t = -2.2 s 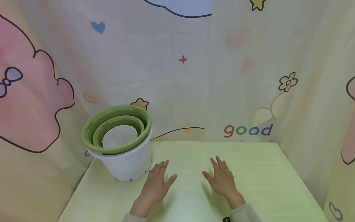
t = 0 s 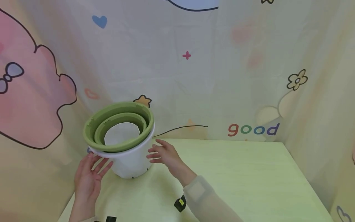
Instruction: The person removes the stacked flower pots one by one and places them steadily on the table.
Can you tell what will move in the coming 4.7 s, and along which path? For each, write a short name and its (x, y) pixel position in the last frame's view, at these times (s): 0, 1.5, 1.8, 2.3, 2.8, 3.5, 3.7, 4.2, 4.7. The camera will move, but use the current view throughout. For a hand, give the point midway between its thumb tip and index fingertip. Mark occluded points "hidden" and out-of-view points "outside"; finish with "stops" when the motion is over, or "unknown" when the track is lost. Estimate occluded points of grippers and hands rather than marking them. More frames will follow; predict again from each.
stack of green and white flower pots: (121, 141) (122, 145) (123, 148) (124, 153) (126, 160) (128, 165) stops
small white faceted flower pot: (122, 134) (122, 140) (124, 142) (125, 149) (127, 156) (129, 162) stops
left hand: (101, 150) (101, 150) (101, 153) (102, 160) (100, 168) (103, 173) (102, 173) (99, 164) (99, 162)
right hand: (156, 140) (155, 143) (156, 145) (160, 152) (163, 158) (167, 164) (168, 164) (172, 159) (175, 151)

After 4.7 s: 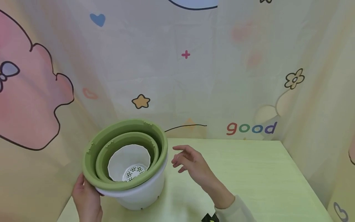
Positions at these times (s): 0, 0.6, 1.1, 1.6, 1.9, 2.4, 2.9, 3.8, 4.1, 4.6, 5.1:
right hand: (175, 150) (157, 138) (141, 140) (134, 142) (135, 145) (141, 148) (145, 147) (146, 147) (146, 147) (145, 147) (145, 145)

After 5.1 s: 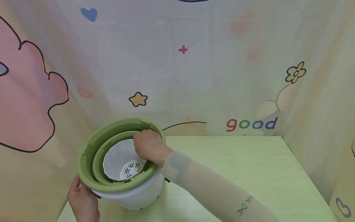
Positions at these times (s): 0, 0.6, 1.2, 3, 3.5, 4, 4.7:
small white faceted flower pot: (125, 160) (124, 158) (124, 155) (121, 143) (122, 140) (128, 133) hidden
right hand: (144, 144) (143, 139) (144, 136) (142, 122) (145, 119) (151, 113) unknown

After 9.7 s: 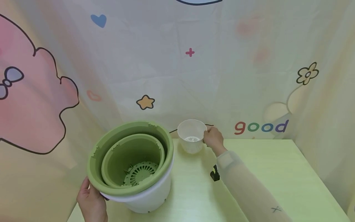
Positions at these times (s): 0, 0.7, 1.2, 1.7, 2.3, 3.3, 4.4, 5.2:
small white faceted flower pot: (192, 136) (190, 135) (190, 135) (189, 135) (188, 135) (185, 141) stops
right hand: (205, 131) (204, 133) (203, 135) (202, 134) (201, 133) (204, 132) (192, 129) (183, 127)

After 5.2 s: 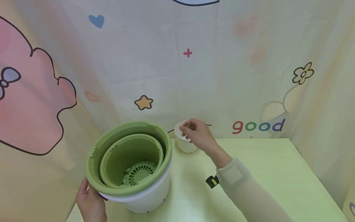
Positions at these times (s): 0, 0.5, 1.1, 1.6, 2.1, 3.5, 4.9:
right hand: (182, 127) (176, 128) (171, 131) (167, 133) (163, 135) (157, 140) (159, 143)

